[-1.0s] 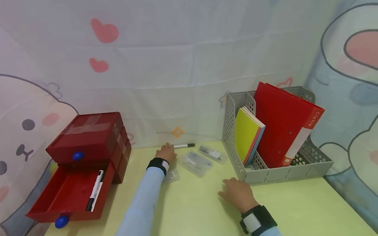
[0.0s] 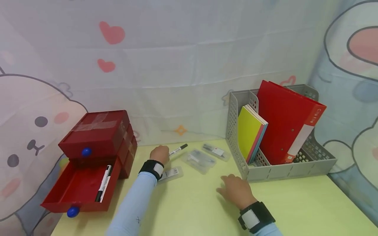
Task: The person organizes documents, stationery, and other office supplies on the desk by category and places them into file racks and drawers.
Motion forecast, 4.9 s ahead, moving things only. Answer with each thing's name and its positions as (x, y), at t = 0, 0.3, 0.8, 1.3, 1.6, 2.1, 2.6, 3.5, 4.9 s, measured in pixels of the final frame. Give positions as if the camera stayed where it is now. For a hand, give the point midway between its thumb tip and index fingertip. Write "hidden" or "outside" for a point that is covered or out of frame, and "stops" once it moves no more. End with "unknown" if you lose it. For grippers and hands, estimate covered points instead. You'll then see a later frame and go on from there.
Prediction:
white marker with black cap: (177, 151) (172, 153) (156, 155) (110, 167) (90, 174) (99, 180) (98, 184) (98, 184) hidden
red middle drawer with blue knob: (84, 186) (84, 186) (84, 186) (84, 186) (84, 186) (84, 186) (84, 186) (83, 185) (97, 163)
left hand: (173, 154) (168, 158) (154, 163) (112, 177) (94, 186) (104, 183) (86, 185) (87, 202) (109, 162)

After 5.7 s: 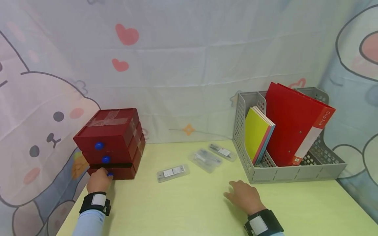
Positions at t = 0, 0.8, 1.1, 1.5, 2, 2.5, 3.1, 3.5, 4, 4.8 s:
red bottom drawer with blue knob: (113, 172) (106, 187) stops
clear plastic case with long white label: (172, 172) (172, 172) (172, 172) (172, 172) (172, 172) (174, 172) (174, 172) (176, 176) (154, 169) (114, 176)
left hand: (120, 173) (109, 200) (105, 199) (127, 177) (162, 170) (175, 171) (175, 174) (175, 177) (157, 174) (120, 181)

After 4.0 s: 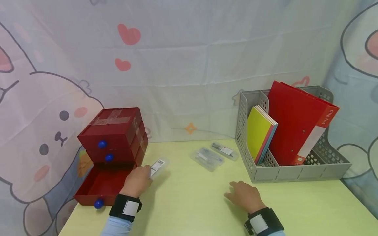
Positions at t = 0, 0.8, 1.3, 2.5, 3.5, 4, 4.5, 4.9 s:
clear plastic case with long white label: (156, 168) (117, 174) (126, 177) (125, 181) stops
clear plastic case: (204, 161) (204, 161) (204, 161) (204, 161) (203, 161) (203, 165) (201, 175) (197, 182)
left hand: (159, 172) (123, 179) (135, 181) (178, 179) (182, 181) (182, 181) (184, 179) (190, 177)
right hand: (230, 185) (230, 185) (231, 185) (226, 174) (214, 164) (217, 168) (217, 178) (212, 179)

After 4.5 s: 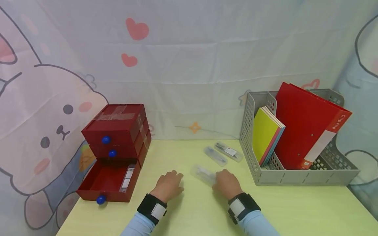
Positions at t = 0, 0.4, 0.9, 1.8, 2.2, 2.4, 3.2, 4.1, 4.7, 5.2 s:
clear plastic case: (204, 175) (200, 182) (198, 185) (137, 165) (116, 168) (113, 170) (121, 174) (119, 177) stops
left hand: (187, 178) (193, 176) (192, 180) (141, 170) (122, 173) (119, 173) (128, 176) (161, 164) (181, 172) (180, 173)
right hand: (220, 179) (215, 180) (213, 178) (221, 176) (221, 177) (222, 177) (223, 177) (228, 173) (228, 165) (225, 162)

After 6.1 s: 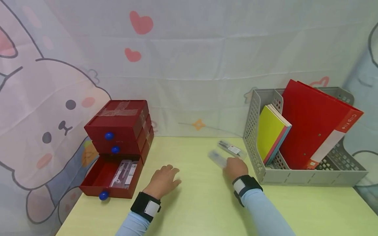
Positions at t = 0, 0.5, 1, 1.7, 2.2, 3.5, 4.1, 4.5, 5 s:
clear plastic case with dark contents: (219, 160) (218, 164) (210, 179) (203, 184) (180, 169) (112, 170) (113, 170) (111, 175) (111, 175)
left hand: (185, 172) (187, 172) (193, 173) (199, 178) (180, 168) (119, 173) (125, 172) (145, 163) (173, 166)
right hand: (230, 164) (230, 168) (224, 178) (216, 178) (228, 179) (228, 180) unknown

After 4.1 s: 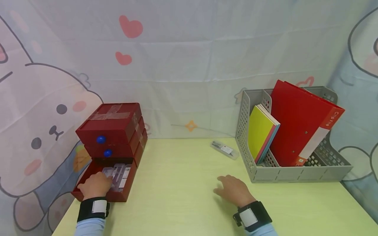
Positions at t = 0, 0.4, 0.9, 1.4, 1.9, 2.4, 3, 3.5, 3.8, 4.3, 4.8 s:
clear plastic case with small white label: (225, 149) (225, 149) (225, 149) (225, 149) (225, 150) (226, 153) (226, 154) (226, 155) (222, 156) (197, 171) (187, 178)
left hand: (118, 175) (139, 165) (167, 168) (171, 170) (173, 171) (174, 172) (174, 171) (175, 172) (175, 172) (179, 168) (185, 173)

